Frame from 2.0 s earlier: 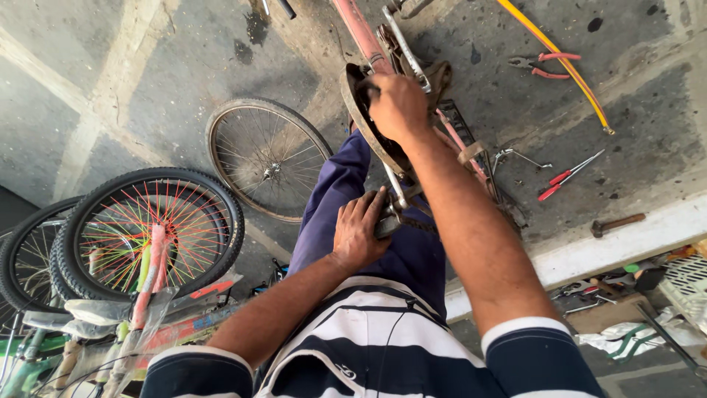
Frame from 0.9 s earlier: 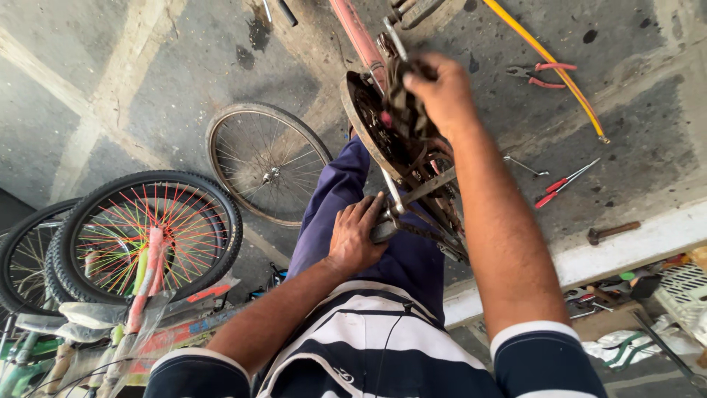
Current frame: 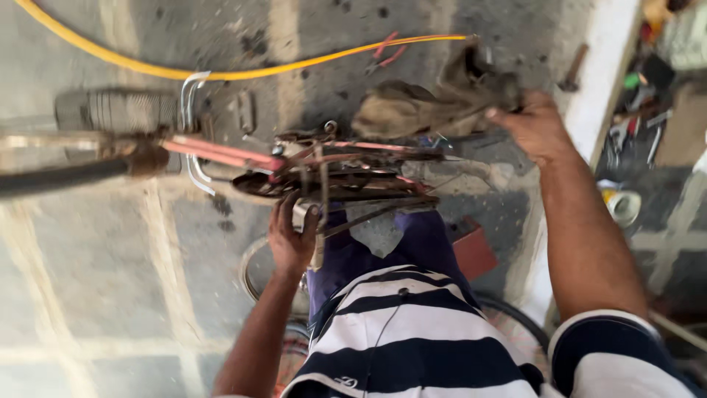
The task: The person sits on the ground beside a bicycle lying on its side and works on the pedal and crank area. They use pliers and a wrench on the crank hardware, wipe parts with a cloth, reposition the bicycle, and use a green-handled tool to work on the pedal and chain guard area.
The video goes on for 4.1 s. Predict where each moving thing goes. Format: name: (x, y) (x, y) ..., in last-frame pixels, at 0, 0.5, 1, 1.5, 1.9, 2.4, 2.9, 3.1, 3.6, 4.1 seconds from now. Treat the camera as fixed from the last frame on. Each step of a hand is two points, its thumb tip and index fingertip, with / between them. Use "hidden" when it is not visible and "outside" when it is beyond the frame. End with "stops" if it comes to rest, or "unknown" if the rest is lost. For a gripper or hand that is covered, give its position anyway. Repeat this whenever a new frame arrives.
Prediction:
dirty brown cloth rag: (436, 102) (584, 183) (621, 342) (673, 274) outside (598, 102) (521, 155) (523, 169) (526, 140) (509, 58)
pink bicycle: (293, 168) (267, 167) (268, 159) (295, 156) (310, 173) (356, 167) stops
left hand: (313, 209)/(297, 192) (463, 225)/(455, 203) (530, 217)/(520, 193) (588, 190)/(568, 168) (656, 155)/(641, 138) outside (594, 124)/(574, 122) (576, 130)/(555, 135) (599, 115)/(585, 118) (620, 50)/(607, 35)
right hand: (496, 108)/(495, 90) (639, 228)/(642, 227) (677, 374)/(684, 368) outside outside outside outside (702, 33)/outside outside outside

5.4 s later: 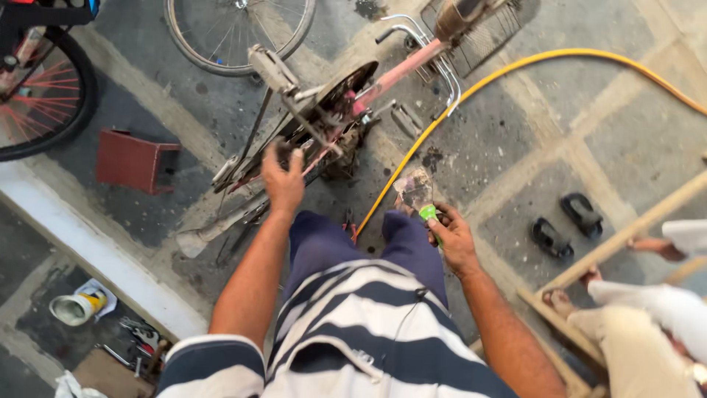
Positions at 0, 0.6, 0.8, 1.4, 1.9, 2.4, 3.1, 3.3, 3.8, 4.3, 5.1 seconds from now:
green-handled metal scraper: (425, 209) (399, 108) (399, 102) (372, 95) (368, 91) (381, 93) (375, 79) (370, 82) (372, 81) (381, 75) (372, 76)
pink bicycle: (345, 116) (341, 123) (337, 97) (352, 73) (356, 77) (358, 79) (359, 82) (361, 81) (363, 83) stops
left hand: (300, 149)/(283, 137) (267, 97)/(228, 80) (266, 82)/(219, 60) (280, 59)/(240, 27) (279, 64)/(249, 40) (280, 66)/(251, 42) (280, 70)/(252, 49) stops
right hand: (432, 224)/(431, 205) (406, 121)/(403, 107) (403, 113)/(402, 99) (376, 102)/(376, 86) (376, 96)/(376, 81) (393, 88)/(385, 79) (389, 67)/(382, 67) (385, 66)/(387, 70) (384, 64)/(391, 65) (396, 69)/(399, 64) (382, 65)/(397, 73)

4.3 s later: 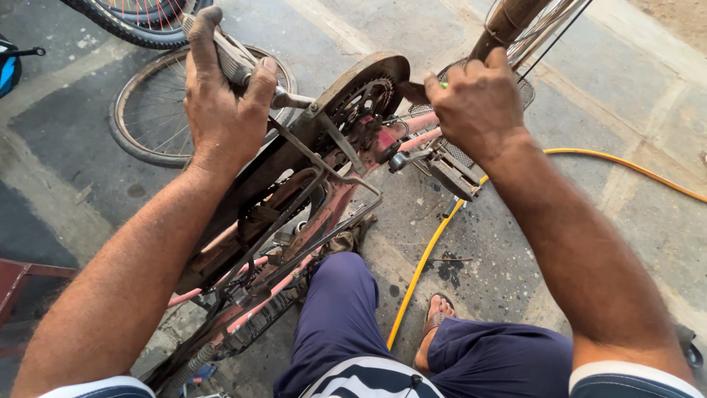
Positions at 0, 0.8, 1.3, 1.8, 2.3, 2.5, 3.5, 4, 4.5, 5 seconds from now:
green-handled metal scraper: (425, 92) (413, 92) (427, 92) (413, 90) (439, 103) (422, 106) (477, 190) (586, 106) (489, 163) (432, 98)
left hand: (266, 71)/(215, 16) (268, 70)/(214, 13) (271, 71)/(211, 6) (268, 70)/(211, 7) (267, 66)/(211, 6) (272, 60)/outside (186, 44)/(137, 14) (252, 82)/(236, 60) (330, 94)/(309, 48) (328, 97)/(331, 70)
right hand: (444, 88)/(443, 89) (421, 84)/(445, 96) (442, 72)/(450, 80) (436, 75)/(439, 81) (457, 99)/(446, 92) (441, 107)/(433, 93) (459, 160)/(462, 160) (520, 113)/(542, 99) (476, 179)/(488, 156) (447, 102)/(448, 100)

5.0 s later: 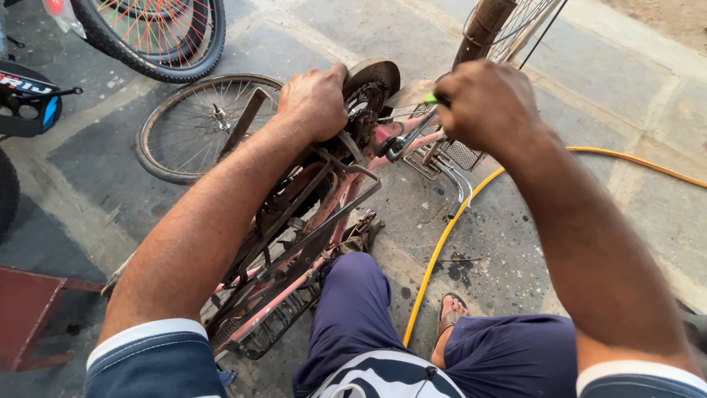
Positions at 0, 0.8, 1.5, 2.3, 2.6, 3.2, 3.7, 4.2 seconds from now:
green-handled metal scraper: (428, 101) (411, 77) (421, 87) (405, 110) (419, 89) (413, 97) (419, 89) (418, 92)
right hand: (440, 103)/(441, 101) (430, 71)/(425, 77) (440, 81)/(437, 89) (430, 91)/(428, 100) (430, 85)/(432, 85) (425, 88)/(427, 92) (424, 83)/(433, 91) (421, 91)/(429, 97)

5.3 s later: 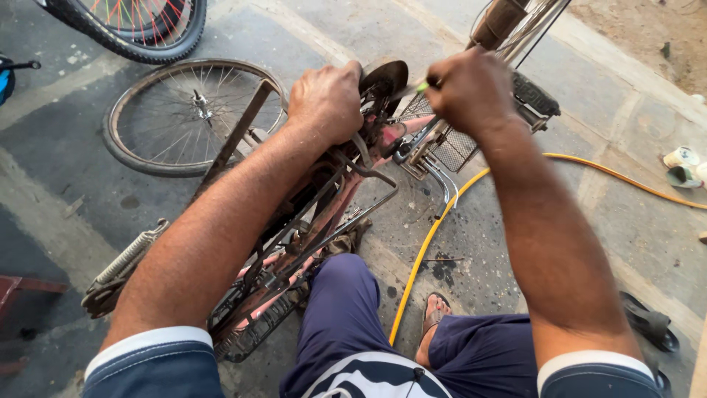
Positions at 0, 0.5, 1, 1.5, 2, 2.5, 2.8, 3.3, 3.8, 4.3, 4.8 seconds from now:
green-handled metal scraper: (420, 87) (544, 43) (585, 46) (542, 85) (428, 134) (423, 114) (412, 107) (416, 110) (422, 107) (401, 99) (421, 107)
pink bicycle: (376, 153) (376, 155) (375, 157) (363, 192) (402, 149) (404, 147) (402, 145) (396, 144) stops
left hand: (352, 110)/(350, 85) (350, 110)/(348, 86) (371, 107)/(364, 36) (421, 167)/(480, 91) (372, 223)/(406, 156) (386, 220)/(404, 161) (386, 220)/(405, 161) (378, 222)/(410, 160) (379, 220)/(411, 159) (379, 221)/(414, 159) (372, 222)/(415, 158)
right hand: (420, 86)/(425, 91) (538, 73)/(554, 68) (550, 78)/(567, 67) (531, 122)/(537, 108) (436, 140)/(427, 136) (429, 113)/(424, 106) (418, 108)/(411, 103) (423, 105)/(419, 99) (425, 105)/(421, 100) (412, 104)/(407, 95) (425, 109)/(420, 103)

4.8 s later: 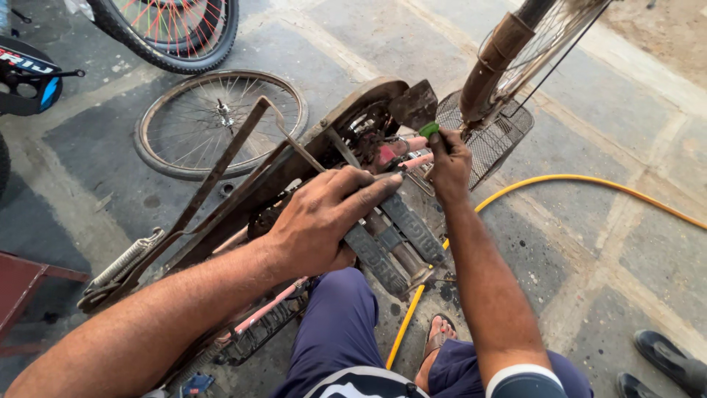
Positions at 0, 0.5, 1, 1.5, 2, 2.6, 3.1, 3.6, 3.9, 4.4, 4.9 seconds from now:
green-handled metal scraper: (424, 122) (412, 131) (410, 129) (410, 129) (412, 128) (417, 131) (411, 134) (426, 131) (421, 138) stops
right hand: (427, 124)/(423, 117) (421, 133)/(414, 124) (416, 134)/(408, 129) (414, 136)/(405, 131) (416, 135)/(412, 129) (417, 142)/(417, 141) (418, 144)/(417, 139) (430, 146)/(431, 141) stops

